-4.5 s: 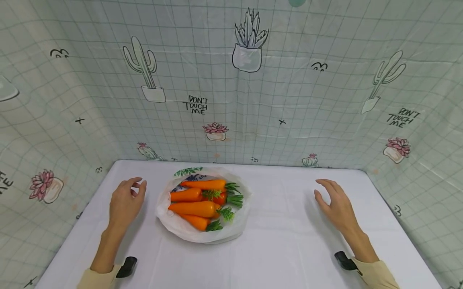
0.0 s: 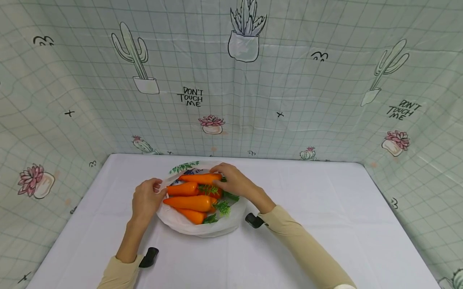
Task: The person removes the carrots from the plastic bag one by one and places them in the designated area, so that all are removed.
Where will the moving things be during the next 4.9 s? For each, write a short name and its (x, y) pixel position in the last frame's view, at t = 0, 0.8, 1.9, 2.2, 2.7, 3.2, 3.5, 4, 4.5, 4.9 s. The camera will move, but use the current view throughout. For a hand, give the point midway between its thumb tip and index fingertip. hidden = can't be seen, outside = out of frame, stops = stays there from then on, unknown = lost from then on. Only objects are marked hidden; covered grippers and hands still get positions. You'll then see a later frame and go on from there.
orange carrot with broad green leaves: (205, 178) (205, 179) (224, 173) (230, 171) (243, 169) (255, 167) (261, 169) (264, 178) (264, 186) (266, 188)
right hand: (213, 177) (214, 180) (232, 178) (238, 177) (250, 174) (262, 173) (267, 177) (270, 184) (271, 191) (271, 191)

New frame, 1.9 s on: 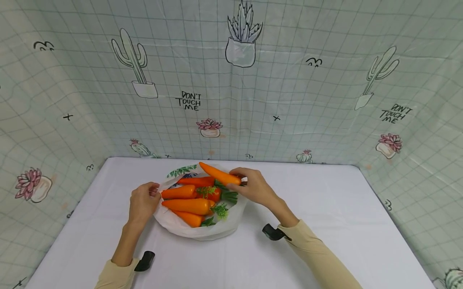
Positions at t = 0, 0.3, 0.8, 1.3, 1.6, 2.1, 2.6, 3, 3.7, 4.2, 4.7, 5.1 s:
orange carrot with broad green leaves: (221, 175) (227, 174) (241, 171) (252, 169) (258, 171) (261, 180) (261, 188) (263, 189) (253, 188) stops
right hand: (230, 180) (235, 179) (248, 177) (259, 176) (265, 179) (267, 187) (268, 193) (268, 194) (267, 190) (262, 183) (251, 177) (238, 177)

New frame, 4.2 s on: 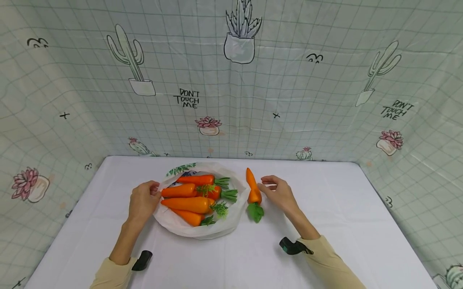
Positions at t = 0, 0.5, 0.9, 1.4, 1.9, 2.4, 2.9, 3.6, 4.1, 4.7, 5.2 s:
long orange carrot with feathery leaves: (190, 206) (190, 206) (190, 206) (190, 206) (190, 206) (190, 206) (189, 204) (194, 201) (204, 194) (222, 182) (242, 174)
left hand: (162, 189) (163, 189) (162, 190) (163, 194) (162, 200) (163, 203) stops
right hand: (262, 182) (251, 175) (238, 175) (222, 181) (209, 192) (200, 199) (197, 202) (205, 201) (214, 197) (231, 189) (250, 182)

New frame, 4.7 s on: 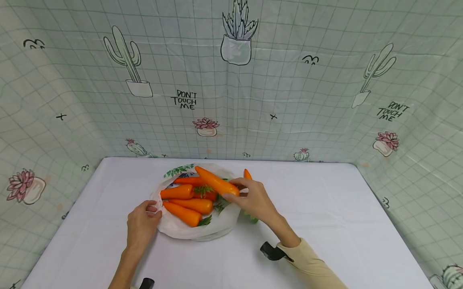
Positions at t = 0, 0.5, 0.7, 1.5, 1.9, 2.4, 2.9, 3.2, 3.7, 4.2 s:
long orange carrot with feathery leaves: (219, 183) (239, 175) (246, 176) (263, 182) (265, 187) (264, 190) stops
left hand: (162, 206) (162, 206) (162, 206) (162, 206) (162, 206) (162, 206) (162, 206) (163, 204) (162, 195) (164, 189)
right hand: (228, 190) (247, 182) (254, 184) (270, 189) (272, 192) (270, 195) (268, 197) (268, 197) (266, 188) (256, 182)

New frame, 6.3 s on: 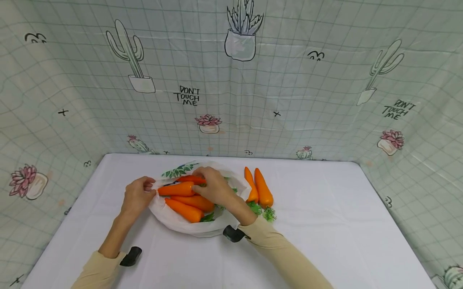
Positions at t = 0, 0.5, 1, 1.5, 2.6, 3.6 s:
deep orange carrot with feathery leaves: (177, 189) (177, 189) (176, 189) (177, 190) (193, 181) (218, 173)
right hand: (195, 180) (186, 185) (183, 186) (185, 188) (201, 183) (227, 179)

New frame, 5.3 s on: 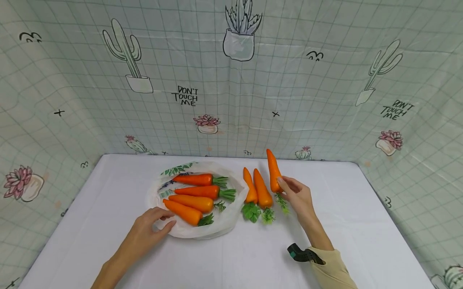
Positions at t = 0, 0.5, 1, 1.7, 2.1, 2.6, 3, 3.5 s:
deep orange carrot with feathery leaves: (275, 172) (276, 182) (273, 186) stops
left hand: (178, 219) (186, 227) (187, 233) (187, 236) stops
right hand: (279, 178) (282, 186) (278, 188) (278, 188) (273, 185) (253, 184) (234, 185) (218, 188)

